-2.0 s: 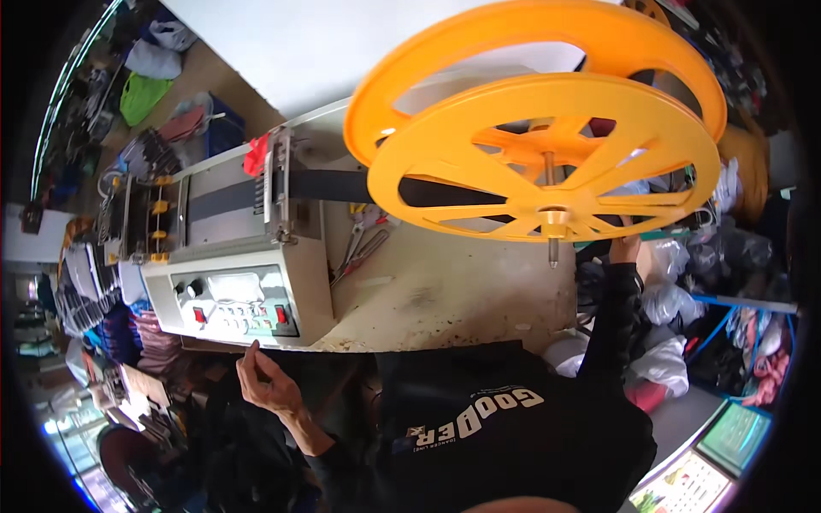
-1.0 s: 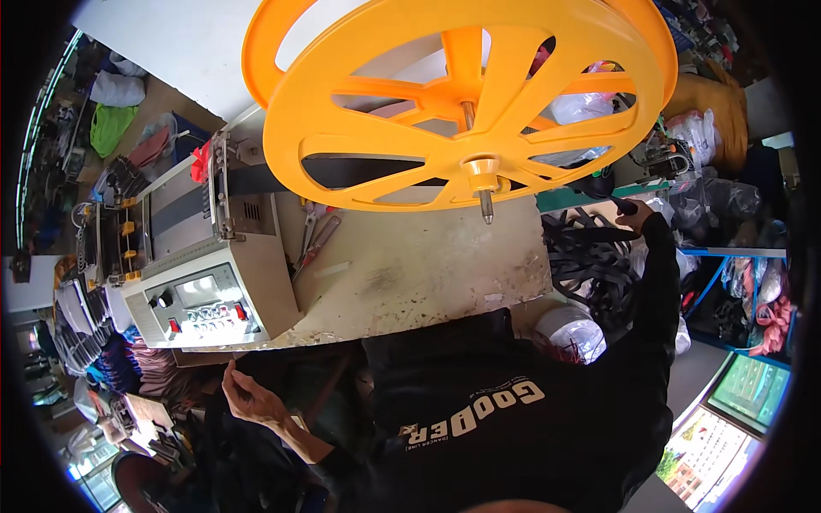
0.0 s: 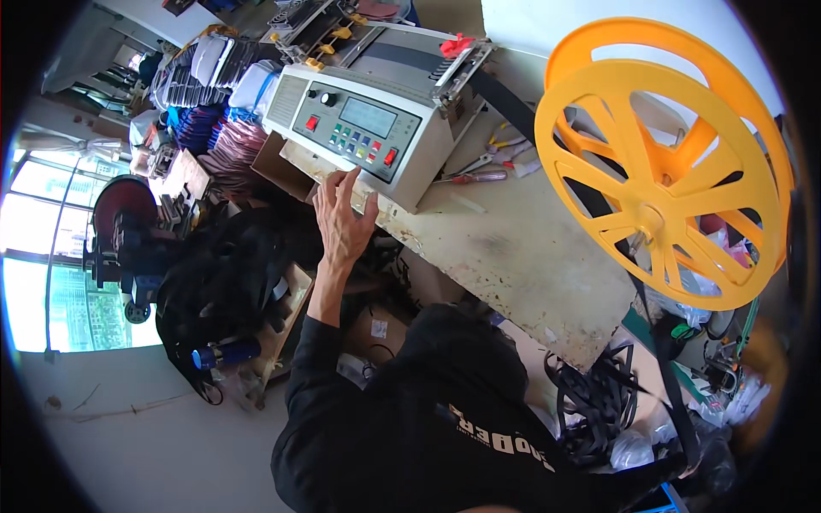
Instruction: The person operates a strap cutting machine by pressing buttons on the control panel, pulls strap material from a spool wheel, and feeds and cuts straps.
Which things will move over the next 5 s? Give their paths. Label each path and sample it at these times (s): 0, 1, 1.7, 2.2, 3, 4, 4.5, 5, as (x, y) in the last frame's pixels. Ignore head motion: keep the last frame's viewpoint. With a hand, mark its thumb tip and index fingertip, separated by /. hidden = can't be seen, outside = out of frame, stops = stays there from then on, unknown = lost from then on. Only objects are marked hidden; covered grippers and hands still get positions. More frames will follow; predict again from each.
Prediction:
long black webbing strap: (659, 346) (590, 270) (616, 315) (602, 337) (602, 387) (642, 372) (651, 375) (661, 393)
left hand: (372, 196)/(357, 168) (357, 176)/(356, 148) (482, 240)/(479, 224) (609, 333)/(608, 321) (642, 384)/(639, 380) (654, 346)/(654, 335) (644, 348)/(653, 342) (673, 359)/(675, 357)
right hand: (692, 436)/(703, 429) (680, 404)/(691, 393) (674, 419)/(682, 415) (676, 441)/(684, 438) (680, 480)/(684, 478) (686, 472)/(691, 467) (688, 467)/(694, 462) (673, 441)/(678, 433)

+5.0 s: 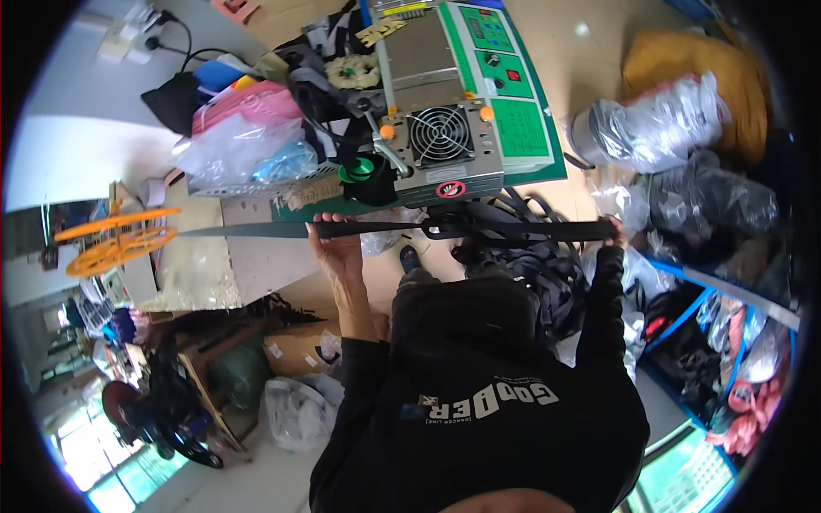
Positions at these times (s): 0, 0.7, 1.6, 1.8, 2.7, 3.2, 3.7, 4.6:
long black webbing strap: (443, 230) (407, 259) (439, 257) (463, 248) (460, 238) (453, 248) (490, 255) (494, 280)
left hand: (308, 227)/(317, 219) (297, 246)/(302, 241) (304, 234)/(314, 222) (327, 244)/(336, 231) (407, 279)/(413, 265) (363, 251)/(375, 232) (372, 281)/(361, 240) (359, 277)/(347, 257)
right hand: (610, 232)/(610, 217) (548, 263)/(547, 249) (634, 264)/(637, 250) (628, 252)/(629, 238) (599, 258)/(604, 235) (572, 256)/(575, 236) (642, 267)/(646, 254) (661, 284)/(672, 275)

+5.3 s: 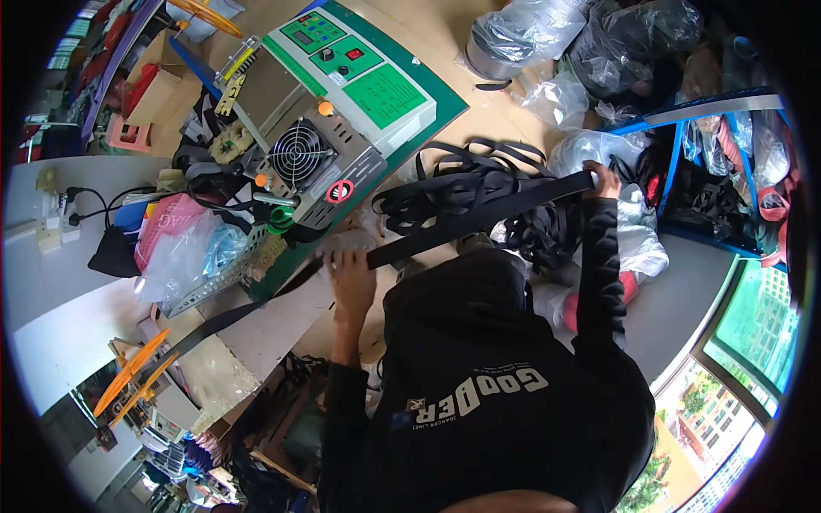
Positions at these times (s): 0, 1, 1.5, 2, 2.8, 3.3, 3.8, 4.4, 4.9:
long black webbing strap: (443, 232) (463, 239) (473, 201) (460, 235) (463, 238) (450, 232) (426, 249) (466, 237) (460, 227)
left hand: (370, 269)/(362, 254) (354, 288)/(342, 271) (470, 220)/(469, 181) (361, 282)/(348, 262) (407, 270)/(417, 244) (374, 267)/(374, 248) (392, 274)/(389, 256) (421, 273)/(413, 247) (418, 257)/(412, 223)
right hand: (587, 184)/(586, 163) (624, 166)/(626, 155) (502, 209)/(487, 177) (624, 192)/(623, 161) (576, 177)/(581, 167) (562, 190)/(561, 172) (498, 212)/(491, 196) (598, 150)/(601, 142) (573, 164)/(573, 150)

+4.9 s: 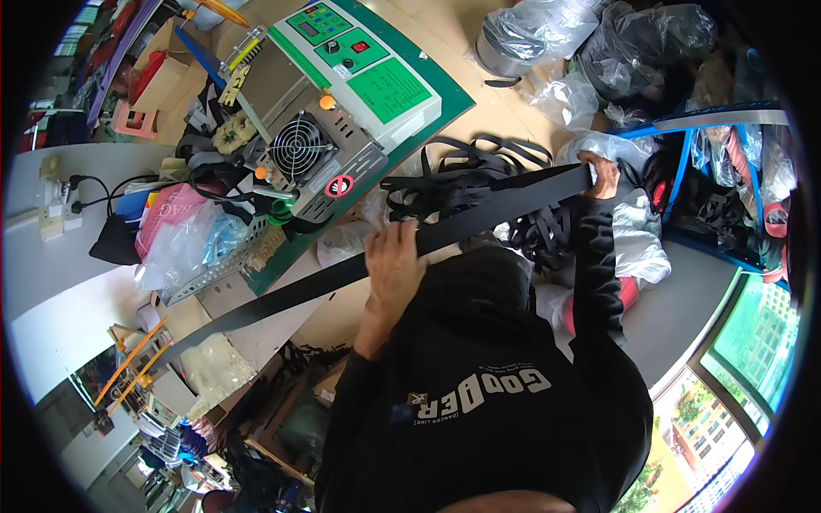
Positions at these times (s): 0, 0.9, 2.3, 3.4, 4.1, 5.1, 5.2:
long black webbing strap: (462, 226) (502, 237) (485, 212) (460, 225) (493, 211) (480, 196) (480, 204)
left hand: (418, 254)/(414, 220) (448, 256)/(445, 229) (465, 227)/(470, 204) (366, 253)/(367, 237) (483, 227)/(483, 196) (405, 222)/(409, 195) (350, 236)/(348, 215)
right hand: (580, 169)/(582, 155) (649, 175)/(652, 170) (521, 214)/(508, 182) (619, 191)/(622, 168) (525, 213)/(512, 178) (604, 201)/(598, 171) (661, 204)/(668, 180)

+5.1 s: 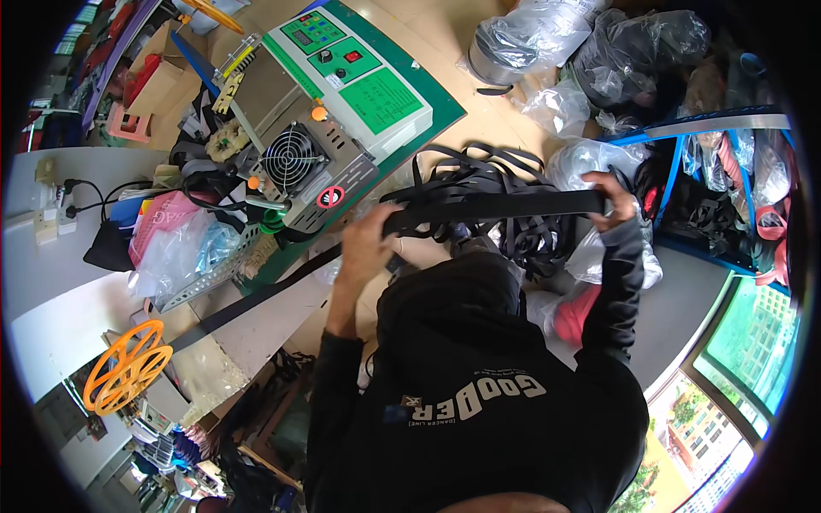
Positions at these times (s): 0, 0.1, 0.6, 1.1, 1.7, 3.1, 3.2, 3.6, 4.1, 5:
long black webbing strap: (468, 206) (468, 214) (488, 214) (493, 202) (449, 218) (486, 224) (472, 222) (457, 253) (484, 224) (473, 241)
left hand: (394, 233)/(397, 206) (339, 247)/(338, 226) (477, 244)/(475, 200) (482, 218)/(474, 194) (323, 267)/(317, 252) (480, 240)/(479, 201) (434, 235)/(441, 205) (277, 308)/(271, 285) (473, 255)/(468, 205) (467, 244)/(450, 200)
right hand: (592, 208)/(586, 179) (650, 209)/(657, 185) (583, 191)/(578, 154) (523, 203)/(511, 168) (593, 194)/(592, 173) (492, 233)/(479, 203) (527, 218)/(522, 192) (639, 226)/(642, 218) (519, 234)/(514, 206) (550, 204)/(546, 191)

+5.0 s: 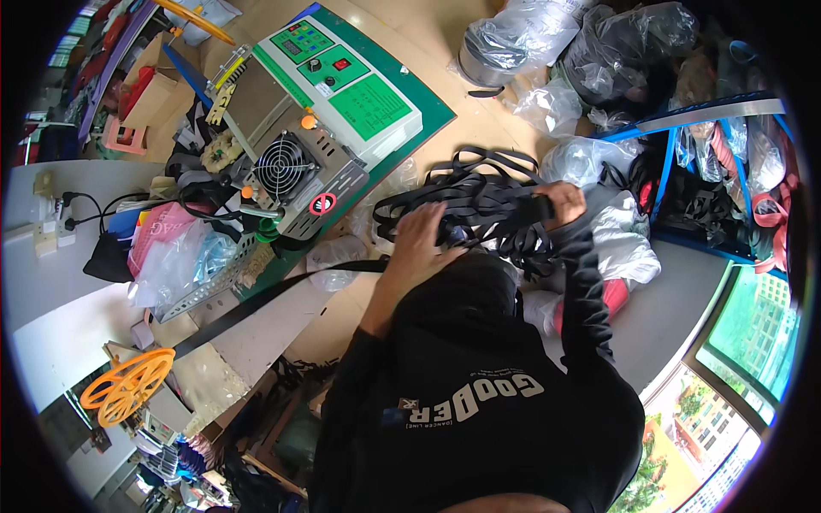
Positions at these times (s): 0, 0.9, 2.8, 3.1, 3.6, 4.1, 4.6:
long black webbing strap: (468, 244) (443, 248) (470, 252) (471, 244) (476, 229) (493, 215) (473, 239)
left hand: (462, 247)/(443, 203) (348, 283)/(344, 284) (370, 277)/(363, 268) (427, 259)/(414, 237) (410, 249)/(402, 242) (484, 233)/(473, 201) (371, 266)/(365, 264)
right hand: (544, 203)/(539, 191) (597, 190)/(590, 180) (669, 214)/(662, 196) (633, 190)/(621, 174) (635, 194)/(624, 177) (586, 182)/(571, 170) (649, 196)/(638, 178)

